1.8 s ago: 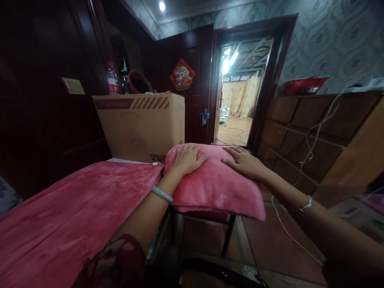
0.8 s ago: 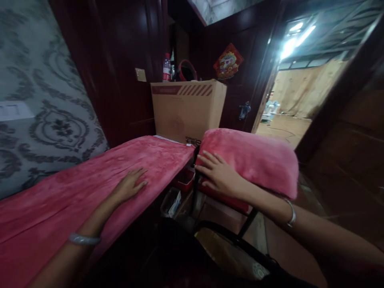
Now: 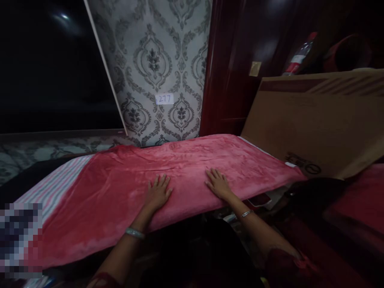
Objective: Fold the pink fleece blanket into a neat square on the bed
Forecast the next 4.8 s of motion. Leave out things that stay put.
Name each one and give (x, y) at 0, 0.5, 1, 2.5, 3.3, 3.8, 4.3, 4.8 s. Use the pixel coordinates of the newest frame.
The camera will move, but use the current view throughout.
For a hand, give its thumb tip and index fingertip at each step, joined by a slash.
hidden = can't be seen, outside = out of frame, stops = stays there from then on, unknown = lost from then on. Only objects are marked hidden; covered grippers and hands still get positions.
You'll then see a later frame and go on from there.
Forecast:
pink fleece blanket: (177, 176) (177, 176) (177, 176) (169, 167) (168, 172) (168, 174) (171, 172) (172, 172)
left hand: (171, 189)/(169, 178) (171, 191)/(171, 181) (170, 193)/(165, 182) (148, 168)/(150, 168) (144, 169)/(140, 166) (147, 170)/(141, 167) (118, 172)/(119, 170) (77, 187)/(70, 189)
right hand: (206, 182)/(206, 172) (208, 185)/(207, 176) (208, 187)/(207, 178) (163, 136)/(164, 135) (144, 151)/(144, 146) (145, 150)/(142, 146) (165, 184)/(159, 179) (167, 185)/(161, 178)

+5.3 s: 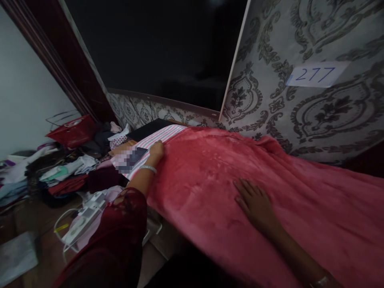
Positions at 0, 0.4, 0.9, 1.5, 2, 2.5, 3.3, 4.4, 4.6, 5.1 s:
pink fleece blanket: (264, 204) (273, 209) (270, 209) (270, 209) (264, 197) (264, 199) (255, 191) (250, 183) (250, 180) (247, 179)
left hand: (160, 147)/(161, 145) (156, 153)/(157, 150) (206, 163)/(205, 154) (245, 166)/(243, 159) (276, 175)/(270, 162) (277, 176)/(276, 165) (278, 176)/(274, 164) (275, 175)/(271, 162) (275, 174)/(270, 162) (272, 175)/(268, 163)
right hand: (238, 196)/(234, 182) (239, 206)/(235, 189) (244, 238)/(240, 214) (324, 211)/(307, 199) (330, 166)/(327, 157) (343, 152)/(341, 153) outside outside outside outside

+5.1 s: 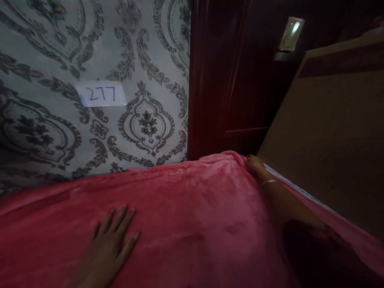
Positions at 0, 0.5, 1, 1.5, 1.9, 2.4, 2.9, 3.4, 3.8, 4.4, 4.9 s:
pink fleece blanket: (138, 236) (138, 236) (131, 240) (131, 240) (131, 240) (131, 240) (131, 240) (170, 256) (172, 249) (170, 252) (168, 250)
left hand: (133, 234)/(132, 211) (131, 236)/(131, 211) (134, 230)/(132, 209) (137, 225)/(135, 204) outside/(110, 280) unknown
right hand: (242, 158)/(245, 159) (245, 157)/(248, 154) (241, 177)/(241, 169) (328, 223)/(329, 218) (317, 270)/(312, 247) unknown

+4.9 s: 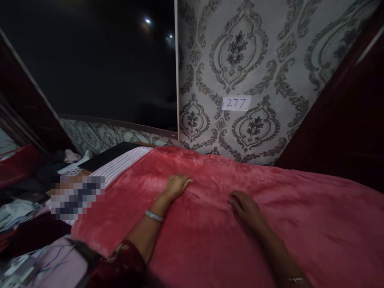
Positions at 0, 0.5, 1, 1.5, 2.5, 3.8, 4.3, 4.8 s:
pink fleece blanket: (237, 216) (239, 213) (237, 211) (235, 213) (229, 215) (237, 215) (236, 207) (238, 210)
left hand: (191, 180)/(187, 184) (192, 182)/(187, 185) (165, 179)/(169, 179) (146, 176)/(149, 178) (136, 173)/(140, 170) (188, 179)/(187, 180) (181, 179)/(180, 178) (178, 171)/(180, 170)
right hand: (230, 200)/(228, 197) (234, 203)/(231, 201) (233, 203)/(232, 204) (234, 203)/(232, 205) (232, 201)/(234, 208) (233, 203)/(235, 208) unknown

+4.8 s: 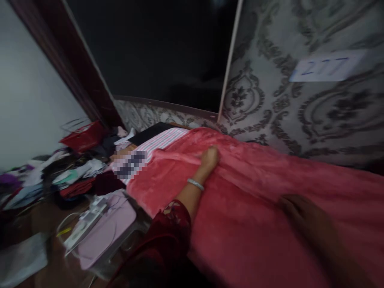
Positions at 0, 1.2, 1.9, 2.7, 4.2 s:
pink fleece blanket: (279, 208) (272, 200) (271, 201) (260, 197) (269, 190)
left hand: (214, 154)/(216, 153) (237, 172)/(229, 172) (238, 170)/(226, 169) (286, 191)/(285, 190) (293, 186)/(284, 188)

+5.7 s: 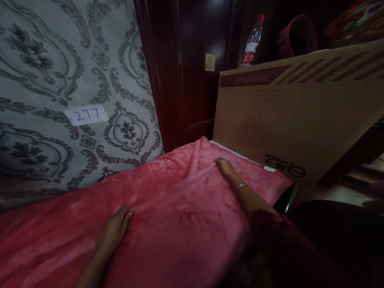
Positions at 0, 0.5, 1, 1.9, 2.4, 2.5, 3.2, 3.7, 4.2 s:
pink fleece blanket: (126, 220) (125, 218) (130, 216) (127, 236) (137, 234) (142, 230) (143, 237) stops
left hand: (130, 212)/(132, 213) (124, 212)/(125, 214) (124, 212)/(123, 215) (121, 220)/(118, 228) (124, 224)/(113, 239) (128, 225)/(117, 239) (132, 225)/(132, 228) (115, 250)/(114, 241) unknown
right hand: (218, 163)/(213, 162) (221, 161)/(216, 160) (224, 159)/(220, 158) (230, 161)/(227, 159) (226, 163)/(224, 161) (223, 166)/(221, 166) (137, 228)/(132, 218) (137, 230)/(141, 223) (137, 230)/(140, 223)

